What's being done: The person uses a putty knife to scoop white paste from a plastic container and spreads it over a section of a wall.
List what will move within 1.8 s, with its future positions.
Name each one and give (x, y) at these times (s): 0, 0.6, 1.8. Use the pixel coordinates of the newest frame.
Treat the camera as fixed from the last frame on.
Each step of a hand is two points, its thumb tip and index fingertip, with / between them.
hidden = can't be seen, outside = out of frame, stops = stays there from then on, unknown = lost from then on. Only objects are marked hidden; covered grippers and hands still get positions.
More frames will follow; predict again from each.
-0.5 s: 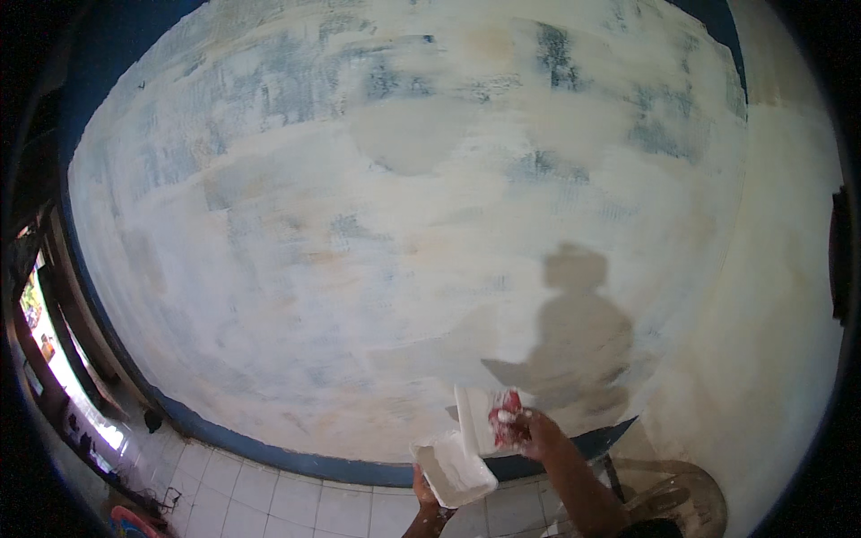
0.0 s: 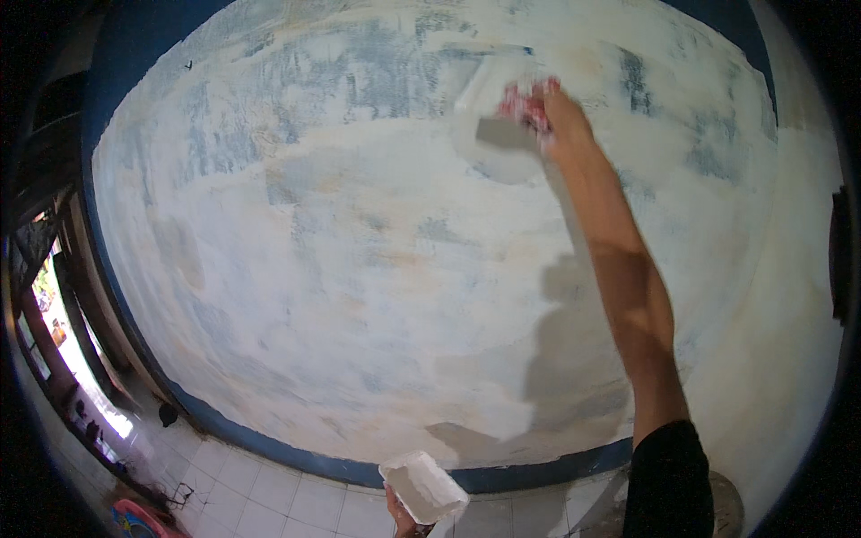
putty knife with red handle: (504, 98) (376, 9) outside
white plastic paste container: (424, 487) (351, 469) (375, 461)
left hand: (385, 484)/(413, 467) (318, 460)/(342, 447) (349, 448)/(374, 434)
right hand: (538, 90)/(524, 88) (375, 21)/(374, 18) outside

